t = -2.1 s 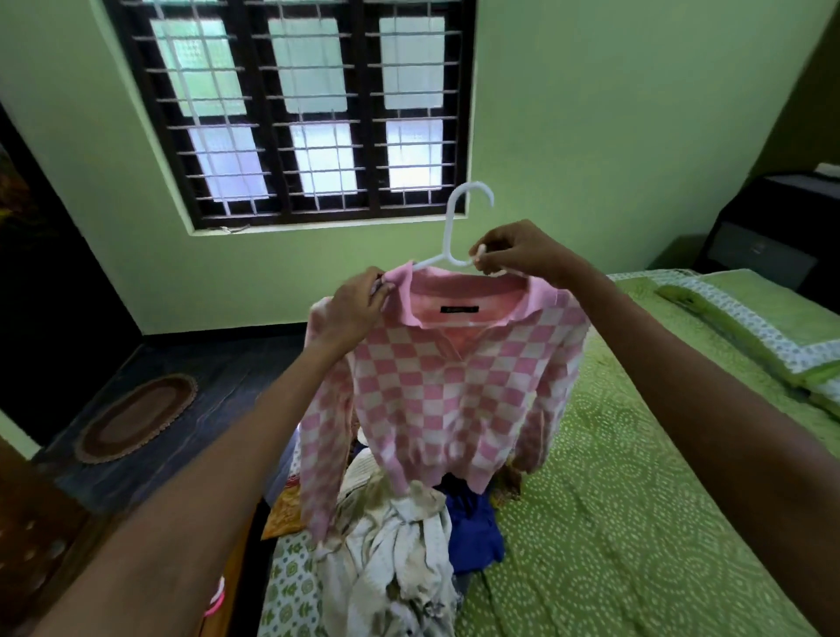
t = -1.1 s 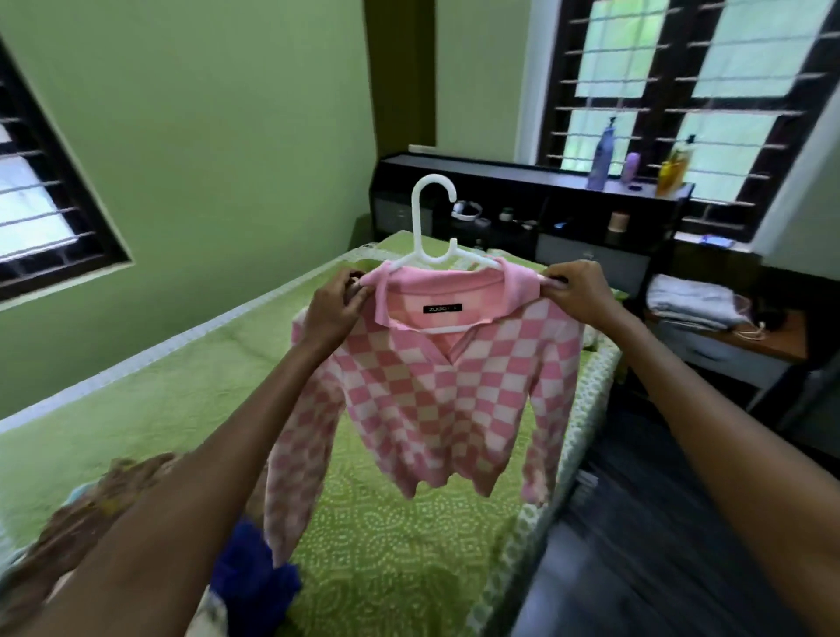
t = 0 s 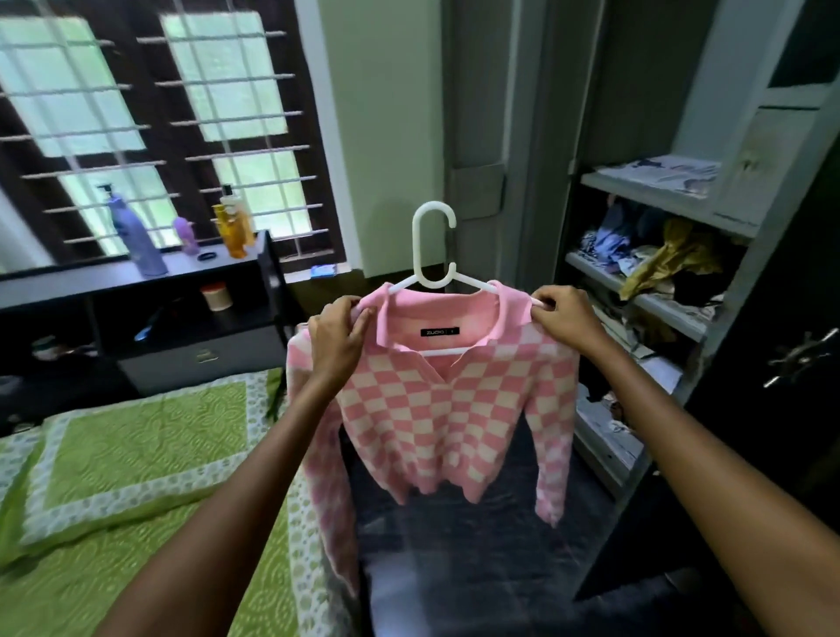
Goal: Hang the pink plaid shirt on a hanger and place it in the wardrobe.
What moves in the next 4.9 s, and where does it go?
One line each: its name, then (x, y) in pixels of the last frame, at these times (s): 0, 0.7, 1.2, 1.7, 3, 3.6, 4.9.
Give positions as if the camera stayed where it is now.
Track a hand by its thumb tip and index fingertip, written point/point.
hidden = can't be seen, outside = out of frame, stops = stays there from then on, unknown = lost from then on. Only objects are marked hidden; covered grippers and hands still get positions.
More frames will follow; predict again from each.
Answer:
pink checkered shirt: (436, 398) (525, 294) (603, 240) (646, 189) outside outside outside
white plastic hanger: (434, 282) (574, 220) (676, 174) (738, 92) outside outside outside
left hand: (364, 304)/(359, 304) (515, 207)/(511, 213) (631, 167)/(625, 178) (726, 117)/(718, 126) outside outside outside
right hand: (536, 309)/(531, 313) (625, 259)/(624, 260) (726, 231)/(725, 232) (783, 140)/(797, 151) outside outside outside

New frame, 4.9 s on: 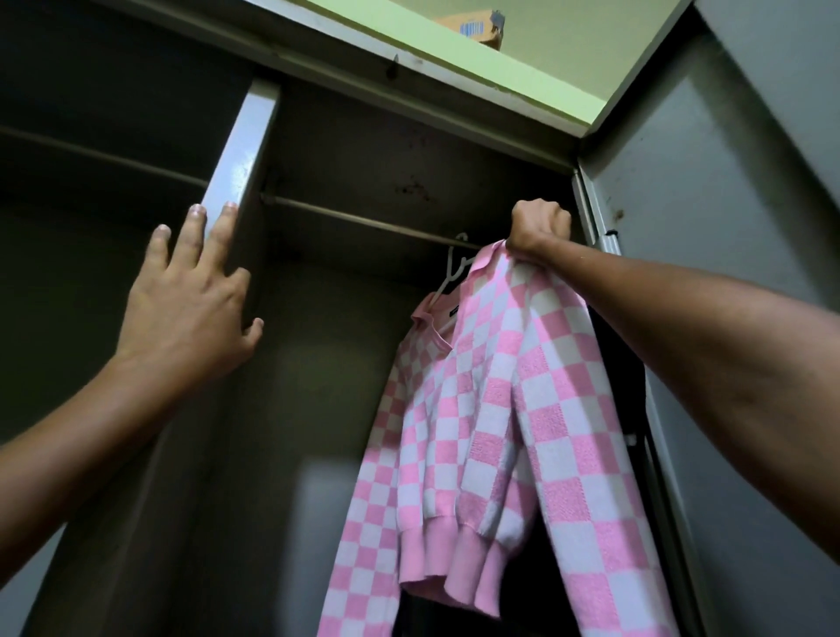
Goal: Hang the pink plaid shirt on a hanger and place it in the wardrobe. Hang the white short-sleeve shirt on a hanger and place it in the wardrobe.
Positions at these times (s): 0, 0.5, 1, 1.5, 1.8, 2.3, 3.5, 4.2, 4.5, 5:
pink checkered shirt: (466, 420) (483, 435) (489, 435) (477, 438) (458, 448) (480, 433) outside hidden hidden hidden
white plastic hanger: (454, 276) (471, 286) (474, 288) (457, 284) (457, 284) (457, 284) hidden hidden hidden hidden
left hand: (245, 328)/(216, 292) (247, 324)/(221, 290) (236, 319)/(223, 298) (264, 350)/(245, 334) (262, 374)/(242, 364) (260, 370)/(233, 374) unknown
right hand: (520, 233)/(524, 230) (540, 248)/(543, 249) (542, 263)/(556, 255) (541, 479)/(566, 465) outside outside unknown

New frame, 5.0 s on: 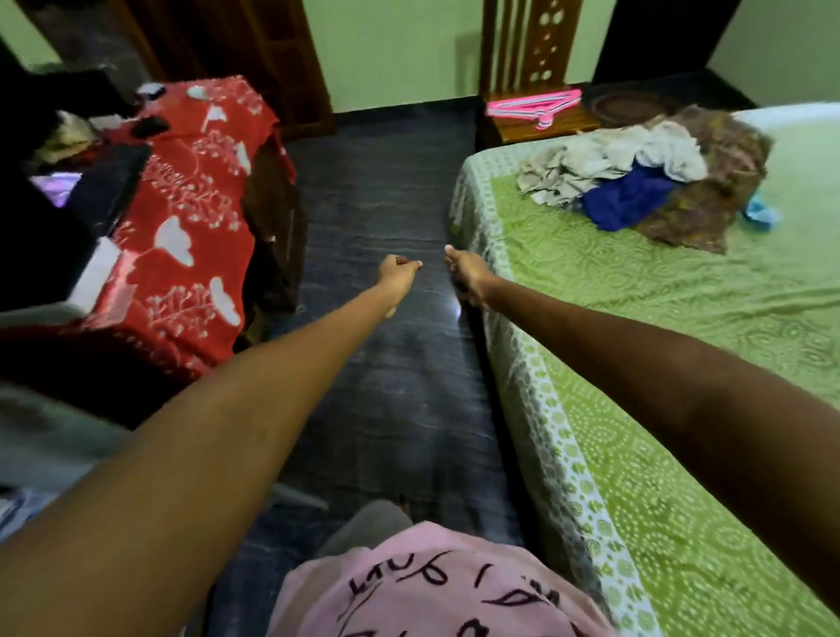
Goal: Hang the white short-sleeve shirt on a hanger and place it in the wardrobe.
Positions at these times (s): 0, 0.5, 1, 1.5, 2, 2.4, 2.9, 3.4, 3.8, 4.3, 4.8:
white short-sleeve shirt: (558, 184) (558, 184) (558, 184) (558, 184) (558, 184) (568, 186) (593, 126) (650, 50) (656, 19) (615, 91) (617, 65)
left hand: (417, 265)/(412, 272) (444, 195)/(442, 205) (503, 140)/(501, 146) (554, 130)/(549, 136) (559, 151)/(564, 157) (563, 153)/(564, 162) (585, 127)/(588, 123) (636, 57)/(629, 62) (646, 3)/(645, 2) (649, 19)/(649, 42) outside/(653, 23)
right hand: (440, 249)/(434, 273) (485, 201)/(479, 219) (538, 147)/(532, 160) (581, 149)/(574, 161) (567, 179)/(567, 175) (573, 180)/(578, 192) (623, 67)/(615, 72) outside outside (674, 36)/(669, 35) (604, 108)/(577, 129)

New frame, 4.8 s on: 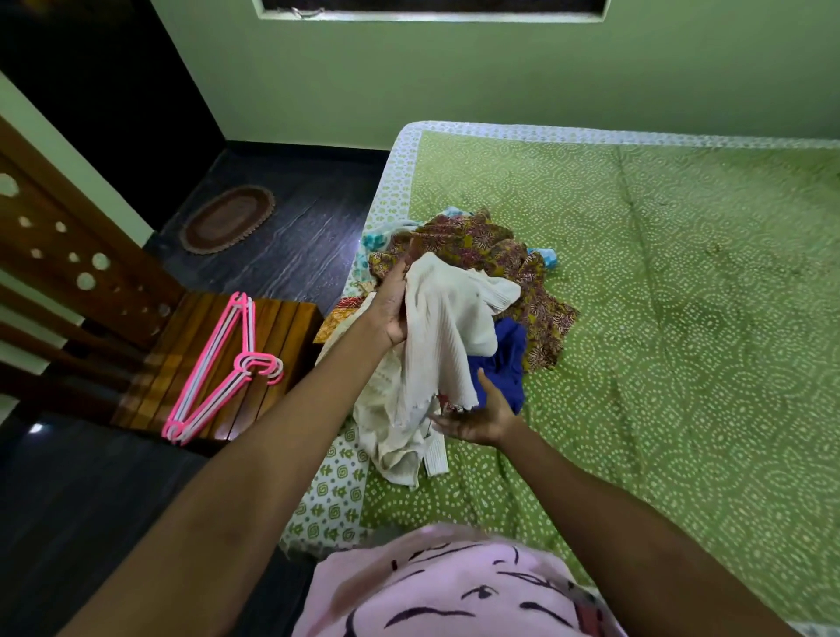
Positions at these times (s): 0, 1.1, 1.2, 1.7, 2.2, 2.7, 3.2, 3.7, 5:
white short-sleeve shirt: (440, 328) (424, 392) (424, 388) (409, 333) (402, 300) (409, 382) (406, 391) stops
pink plastic hanger: (231, 365) (231, 365) (231, 365) (231, 365) (231, 365) (231, 365) (231, 365) (231, 365) (302, 324)
left hand: (422, 241)/(458, 270) (406, 408)/(423, 398) (406, 399)/(422, 390) (348, 304)/(375, 304) (320, 288)/(331, 287) (337, 466)/(337, 454) (340, 463)/(325, 450) (263, 398)/(258, 391) (271, 368)/(273, 373)
right hand: (467, 370)/(449, 407) (468, 400)/(442, 415) (457, 399)/(437, 414) (432, 316)/(439, 311) (423, 283)/(424, 271) (476, 452)/(479, 443) (430, 442)/(437, 426) (284, 382)/(279, 382) (307, 310)/(303, 314)

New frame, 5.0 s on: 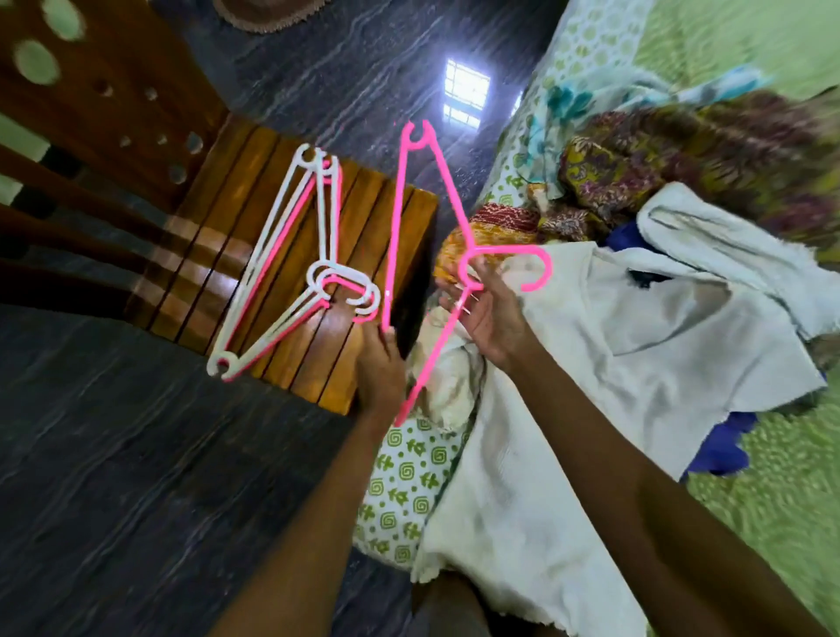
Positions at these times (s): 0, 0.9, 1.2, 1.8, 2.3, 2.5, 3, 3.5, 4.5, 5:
white short-sleeve shirt: (597, 420) (587, 430) (592, 428) (605, 443) (601, 443) (634, 455) (604, 447) (598, 444) (617, 450) (582, 436)
pink plastic hanger: (449, 267) (760, 381) (769, 383) (651, 320) (618, 316) (623, 305) (594, 305) (580, 281) (563, 287) (592, 276)
left hand: (379, 327)/(378, 330) (612, 271)/(592, 264) (589, 274)/(584, 254) (630, 307)/(634, 292) (626, 336)/(610, 280) (661, 341)/(642, 285) (677, 337)/(682, 310) (717, 326)/(675, 318) (656, 314)/(645, 307) (574, 313)/(577, 288)
right hand: (476, 255)/(462, 254) (783, 373)/(774, 382) (785, 370)/(777, 387) (647, 316)/(649, 307) (666, 347)/(660, 337) (648, 321)/(641, 326) (709, 378)/(711, 369) (699, 306)/(714, 318) (740, 310)/(738, 303) (671, 358)/(661, 364)

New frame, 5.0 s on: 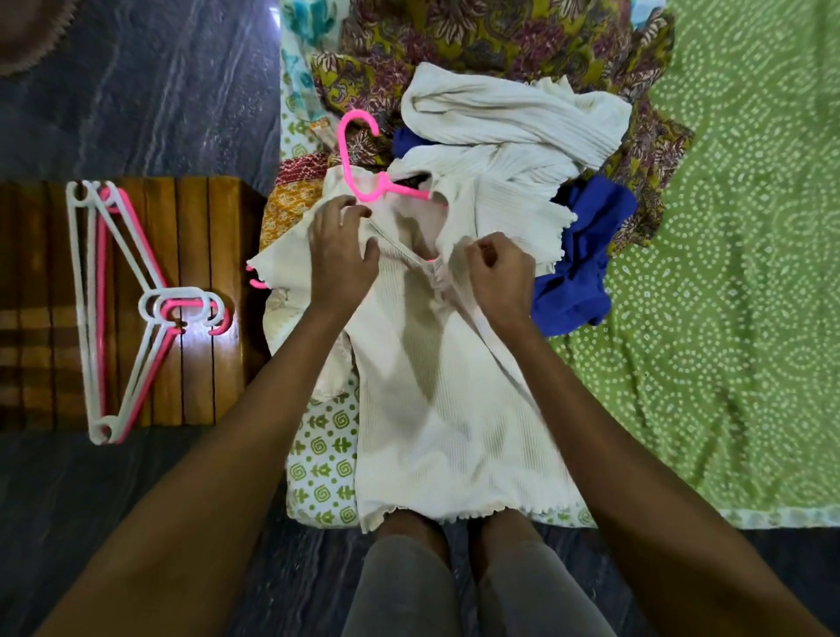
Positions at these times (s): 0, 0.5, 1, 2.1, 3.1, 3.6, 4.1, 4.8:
white short-sleeve shirt: (440, 348) (434, 350) (439, 339) (533, 363) hidden hidden hidden hidden
pink plastic hanger: (371, 197) (369, 201) (420, 164) hidden hidden hidden hidden hidden
left hand: (371, 241)/(366, 215) (314, 227)/(308, 213) (298, 234)/(290, 216) unknown
right hand: (470, 245)/(472, 253) (397, 188)/(396, 176) (452, 148)/(456, 144) outside unknown

